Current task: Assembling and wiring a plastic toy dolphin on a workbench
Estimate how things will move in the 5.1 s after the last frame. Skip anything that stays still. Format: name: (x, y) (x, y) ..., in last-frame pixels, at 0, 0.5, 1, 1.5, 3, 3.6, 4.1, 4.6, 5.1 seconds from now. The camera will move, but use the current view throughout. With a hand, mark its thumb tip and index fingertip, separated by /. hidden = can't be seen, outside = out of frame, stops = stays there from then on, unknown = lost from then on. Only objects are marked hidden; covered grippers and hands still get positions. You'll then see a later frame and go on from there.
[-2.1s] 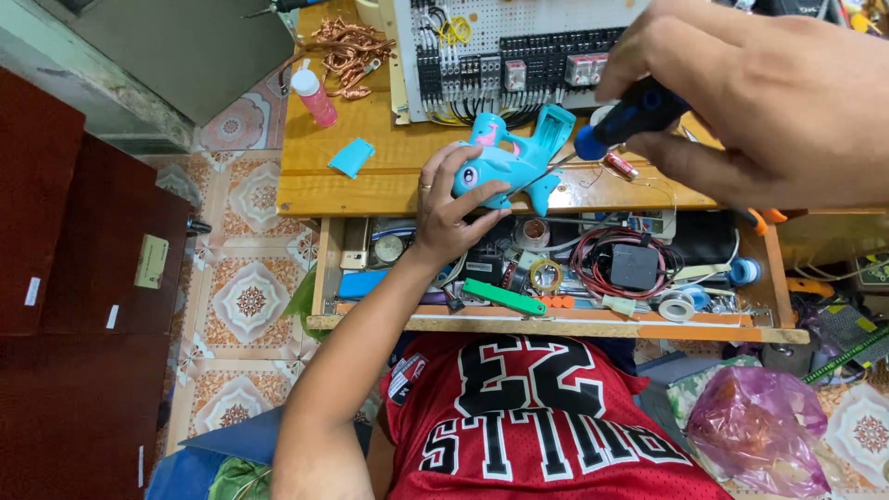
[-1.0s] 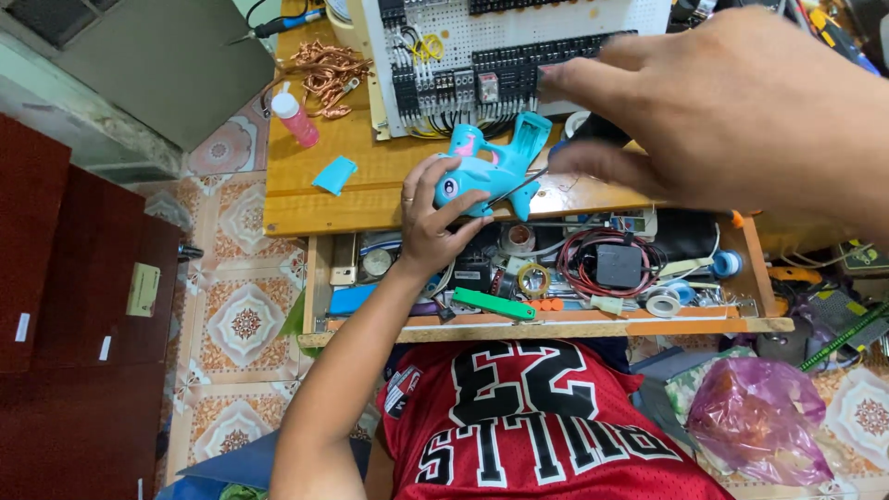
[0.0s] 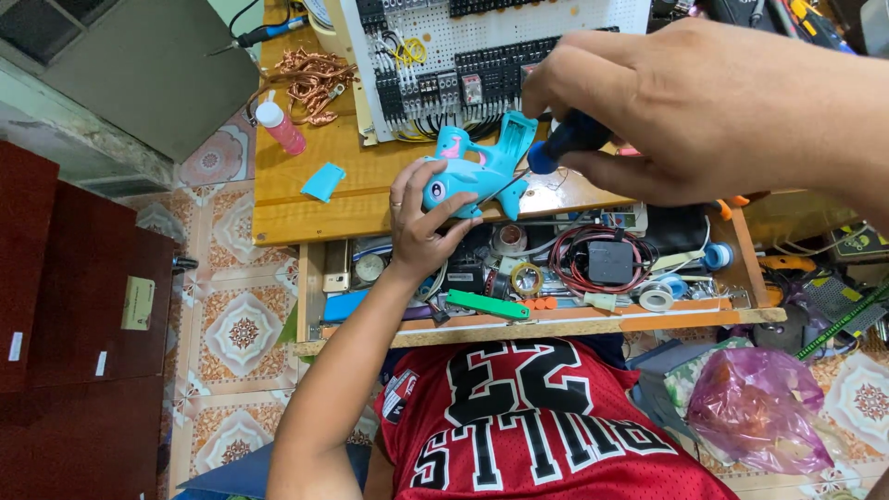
blue and black screwdriver: (545, 157) (545, 163) (539, 166) (534, 168) (726, 136) (742, 145) (738, 136) (690, 132) (525, 128)
left hand: (481, 214)/(473, 195) (481, 214)/(474, 195) (481, 214)/(473, 195) (481, 214)/(472, 196) (468, 208)/(446, 170) (446, 202)/(420, 168) (439, 204)/(412, 170) (440, 187)/(415, 152) (468, 192)/(438, 136)
right hand: (577, 158)/(546, 100) (534, 175)/(580, 113) (564, 181)/(534, 124) (536, 198)/(536, 109) (636, 131)/(643, 118) (652, 160)/(671, 151) (657, 157)/(675, 148) (619, 161)/(625, 137) (471, 156)/(463, 135)

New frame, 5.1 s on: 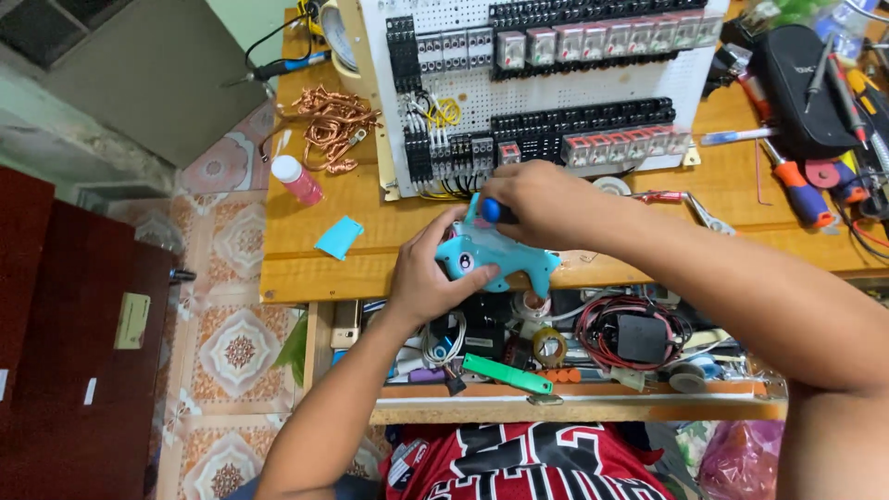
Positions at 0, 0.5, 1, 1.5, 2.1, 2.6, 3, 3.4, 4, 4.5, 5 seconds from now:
blue and black screwdriver: (558, 203) (563, 198) (565, 191) (561, 182) (558, 178) (564, 174) (702, 233) (575, 262) (555, 267) (563, 178) (546, 181)
left hand: (495, 273)/(464, 207) (493, 271)/(460, 217) (494, 277)/(459, 219) (496, 287)/(462, 220) (498, 292)/(466, 225) (496, 286)/(470, 227) (493, 286)/(469, 219) (489, 287)/(465, 220) (490, 284)/(466, 220) (487, 276)/(463, 215) (488, 275)/(459, 217)
right hand: (497, 227)/(490, 205) (489, 226)/(491, 211) (499, 222)/(479, 202) (493, 223)/(486, 217) (495, 220)/(476, 217) (492, 215)/(473, 189) (792, 272)/(746, 276) (667, 290)/(679, 234) (626, 288)/(639, 217) (511, 212)/(516, 204) (496, 212)/(495, 207)

